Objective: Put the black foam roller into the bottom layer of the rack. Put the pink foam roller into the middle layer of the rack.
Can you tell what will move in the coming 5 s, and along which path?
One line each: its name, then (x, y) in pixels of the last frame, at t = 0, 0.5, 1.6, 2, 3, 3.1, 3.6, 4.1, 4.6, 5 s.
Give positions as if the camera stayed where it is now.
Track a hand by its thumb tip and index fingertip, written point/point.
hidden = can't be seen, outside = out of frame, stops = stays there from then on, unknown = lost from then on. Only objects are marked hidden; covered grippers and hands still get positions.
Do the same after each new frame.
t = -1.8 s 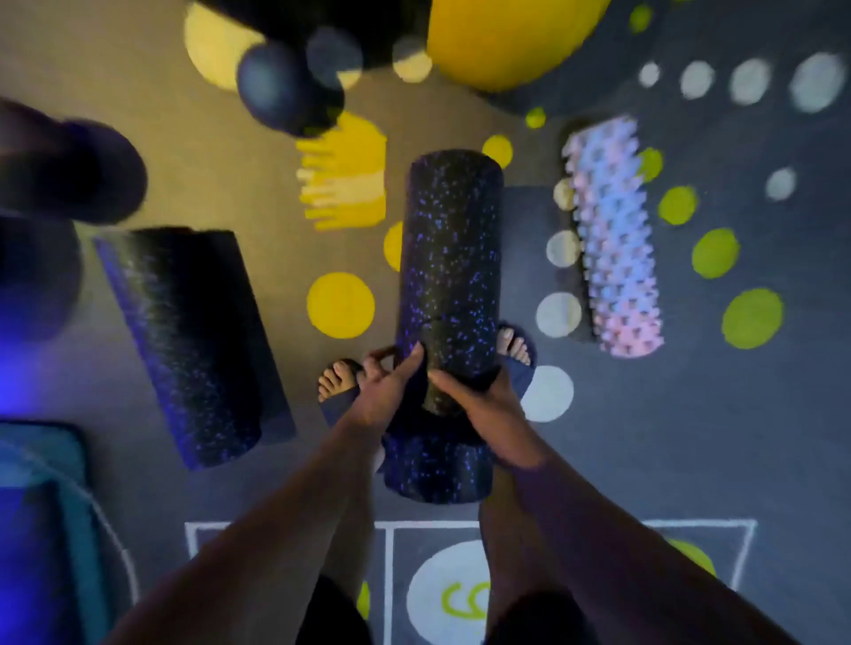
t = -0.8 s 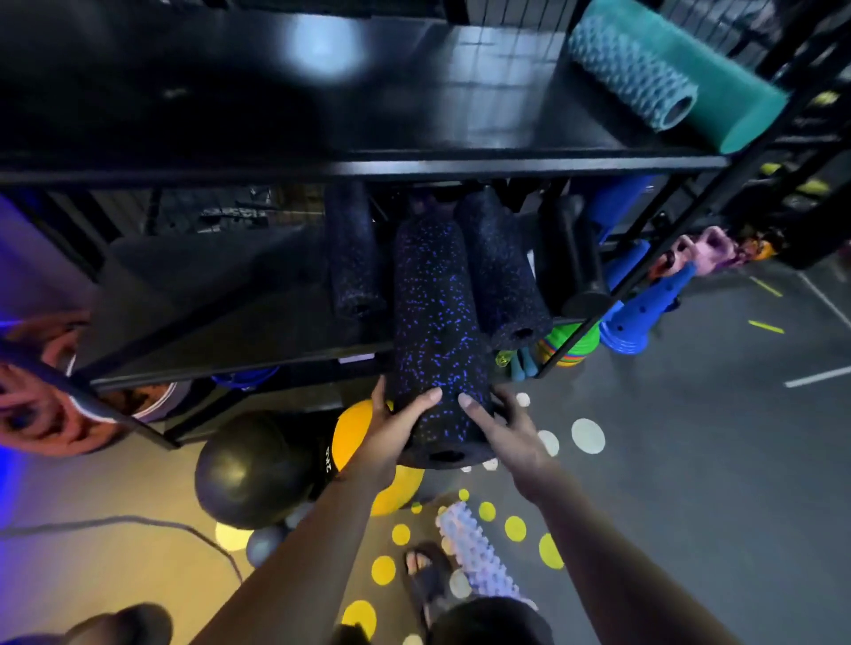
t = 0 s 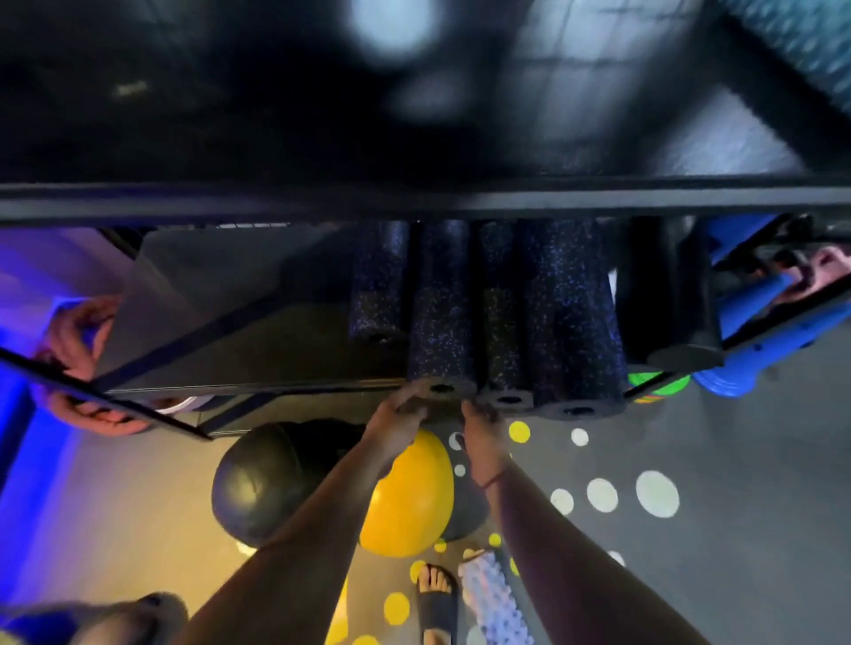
black foam roller with blue speckles: (443, 306) (471, 312) stops
pink knobbly foam roller: (496, 605) (496, 605) (496, 605) (492, 585) (393, 393) (404, 319) (681, 148) (721, 68) (708, 73) (783, 38)
left hand: (423, 409)/(428, 385) outside/(316, 606) outside outside outside outside/(480, 599) outside/(813, 135) outside outside (800, 168)/(787, 132)
right hand: (466, 404)/(464, 410) outside/(414, 636) outside outside outside outside outside outside outside outside

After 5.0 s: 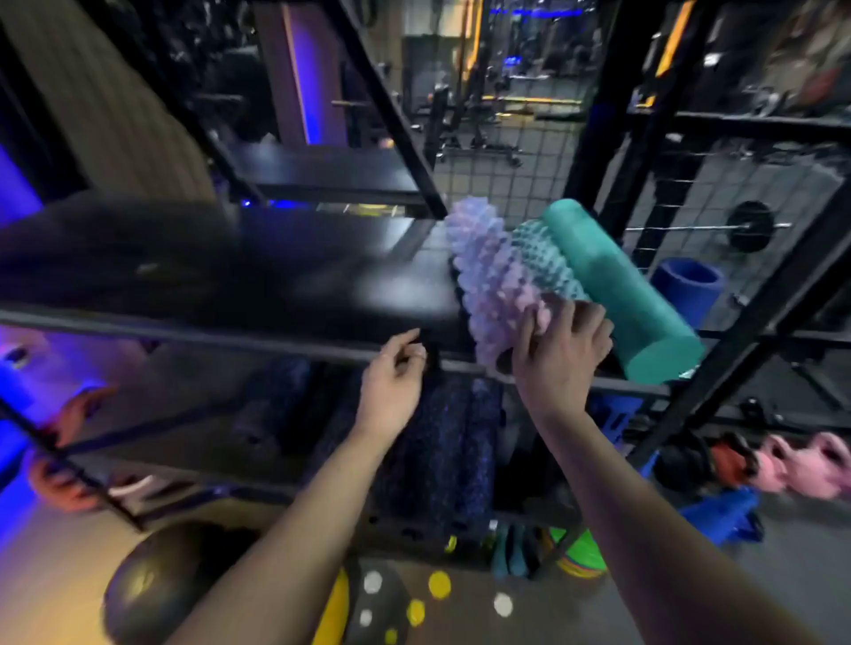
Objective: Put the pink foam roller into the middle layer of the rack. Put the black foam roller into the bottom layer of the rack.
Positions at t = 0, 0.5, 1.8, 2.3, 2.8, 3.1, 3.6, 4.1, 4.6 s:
pink knobbly foam roller: (495, 282) hidden hidden hidden (424, 293) stops
black foam roller with blue speckles: outside outside outside outside outside (209, 538) (281, 460) (325, 424) (405, 441)
left hand: (420, 354)/(422, 334) outside outside outside outside (116, 596)/(163, 569) (232, 481)/(244, 475) (307, 450)/(295, 429) (401, 460)/(370, 432)
right hand: (531, 313)/(554, 307) outside outside outside outside (132, 610)/(211, 570) (252, 480)/(280, 473) (325, 461)/(351, 456) (442, 490)/(477, 477)

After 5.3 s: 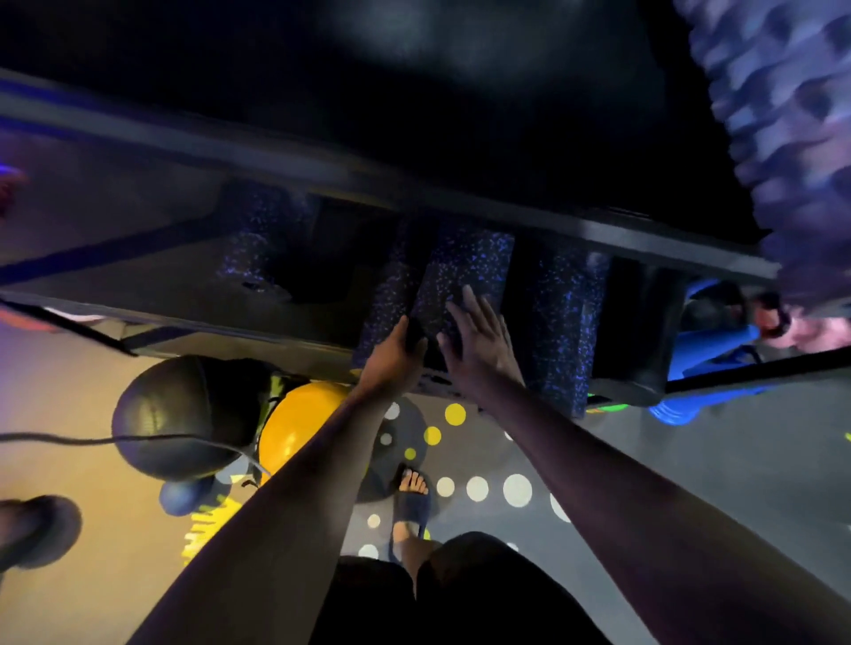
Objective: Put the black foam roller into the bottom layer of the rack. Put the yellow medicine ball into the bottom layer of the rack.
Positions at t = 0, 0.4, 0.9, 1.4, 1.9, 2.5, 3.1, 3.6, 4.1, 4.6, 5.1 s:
black foam roller with blue speckles: (390, 295) (388, 279) (393, 269) (389, 267) (381, 281) (378, 300) stops
black foam roller with blue speckles: (463, 299) (421, 299) stops
slim black speckled foam roller: (262, 237) (262, 237) (262, 237) (295, 201) (359, 268) (386, 264) (418, 279) (418, 279) (418, 279) (418, 279) hidden
yellow medicine ball: (306, 428) (306, 428) (306, 428) (306, 428) (306, 428) (306, 428) (306, 428) (310, 499) (318, 517) (203, 369) (288, 268)
left hand: (423, 337)/(413, 313) (280, 347)/(283, 328) (279, 281)/(243, 271) (308, 296)/(268, 247) (344, 368)/(305, 309) (300, 372)/(298, 346) (242, 454)/(245, 449) (241, 496)/(240, 507) (195, 508)/(214, 520) outside (124, 241)/(123, 226)
right hand: (443, 335)/(452, 304) (357, 322)/(359, 303) (357, 339)/(370, 321) (364, 365)/(373, 335) (376, 373)/(375, 343) (376, 420)/(372, 384) (305, 446)/(318, 426) (314, 443)/(327, 449) (305, 446)/(331, 453) (65, 272)/(173, 300) (197, 294)/(234, 257)

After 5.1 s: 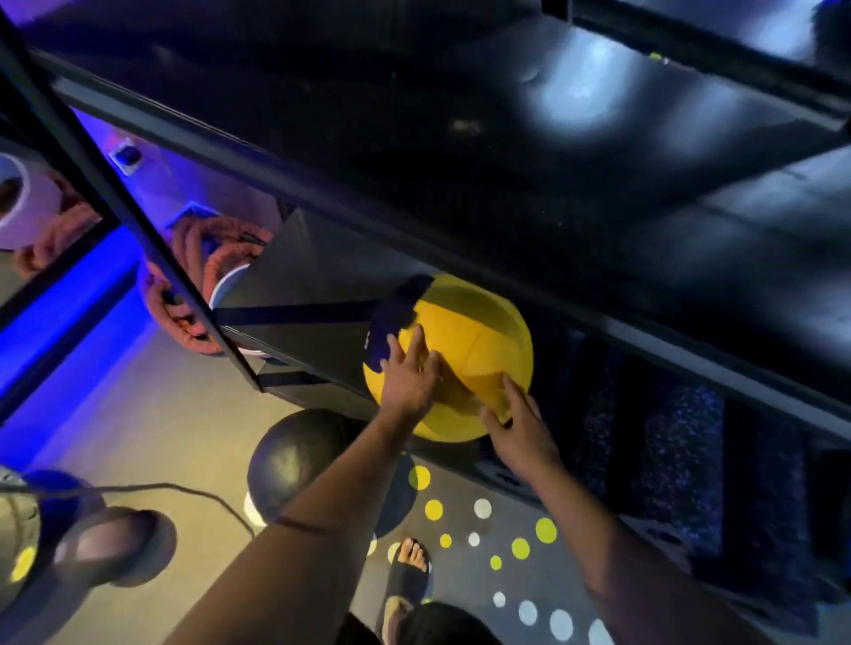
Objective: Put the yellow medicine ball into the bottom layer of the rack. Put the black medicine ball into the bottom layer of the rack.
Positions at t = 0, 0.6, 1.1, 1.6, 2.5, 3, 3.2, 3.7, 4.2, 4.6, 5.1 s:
yellow medicine ball: (448, 356) (460, 355) (526, 366) stops
black medicine ball: (306, 465) (306, 465) (306, 465) (306, 465) (247, 481) (237, 459) (254, 466) (224, 514) (306, 328) (328, 306) (353, 315)
left hand: (437, 349)/(420, 329) (350, 389)/(344, 372) (115, 464)/(132, 443) (230, 450)/(235, 454) (186, 457)/(184, 464) (151, 437)/(149, 444) (168, 426)/(185, 435) (57, 431)/(93, 447) (77, 259)/(100, 252) (201, 341)/(219, 307) (108, 467)/(112, 429)
right hand: (482, 406)/(505, 375) (441, 395)/(453, 394) (264, 453)/(294, 431) (285, 481)/(312, 476) (258, 459)/(293, 466) (271, 425)/(289, 434) (288, 426)/(279, 424) (249, 431)/(222, 434) (286, 265)/(275, 272) (269, 318)/(287, 283) (215, 430)/(257, 394)

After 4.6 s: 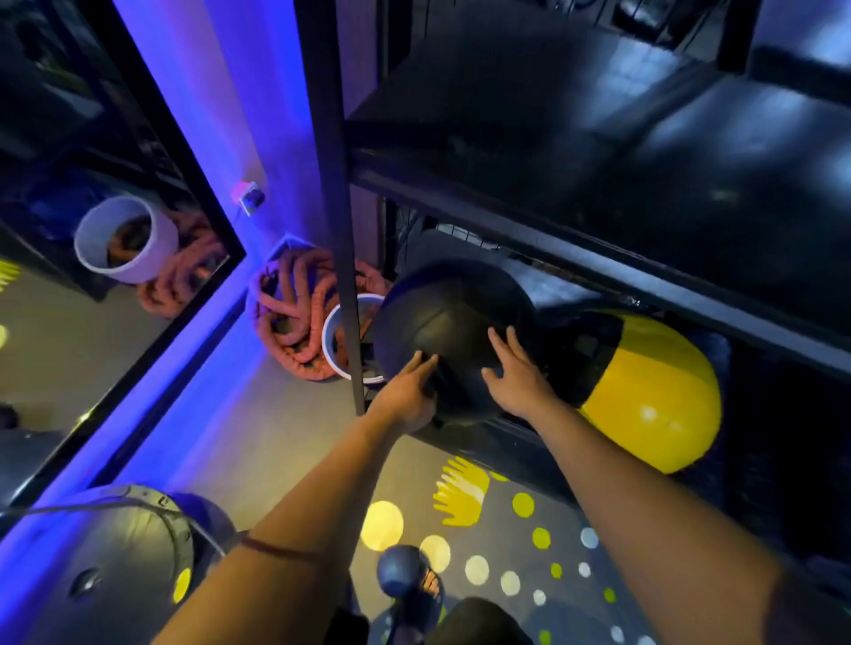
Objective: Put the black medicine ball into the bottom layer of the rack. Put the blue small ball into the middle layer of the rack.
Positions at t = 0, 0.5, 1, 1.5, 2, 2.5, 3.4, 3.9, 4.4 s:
small blue ball: (400, 571) (400, 571) (400, 571) (400, 571) (392, 568) (320, 430) (720, 146) (642, 170) (639, 158)
left hand: (429, 389)/(433, 355) (343, 506)/(334, 469) (364, 506)/(360, 489) (350, 498)/(351, 488) (349, 576)/(351, 568) (282, 396)/(320, 408) (683, 145)/(723, 67) (580, 170)/(625, 93) (600, 197)/(637, 75)
right hand: (486, 366)/(492, 332) (428, 471)/(457, 435) (412, 497)/(406, 501) (379, 485)/(390, 491) (373, 592)/(393, 546) (239, 511)/(327, 381) (645, 195)/(799, 88) (619, 170)/(677, 95) (611, 156)/(679, 92)

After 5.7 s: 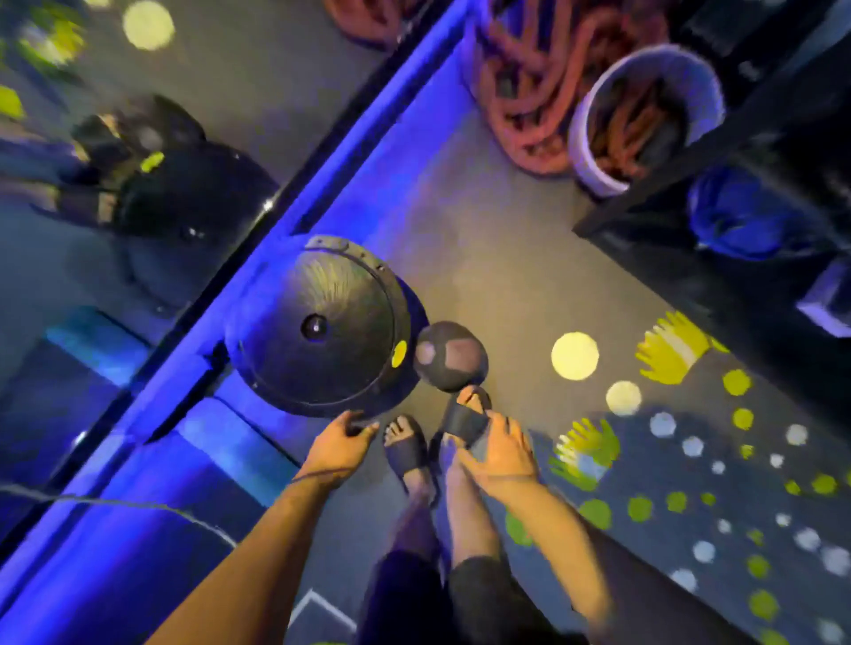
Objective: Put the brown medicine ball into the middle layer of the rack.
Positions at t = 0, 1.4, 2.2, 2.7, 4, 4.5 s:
brown medicine ball: (448, 355) outside hidden hidden hidden hidden

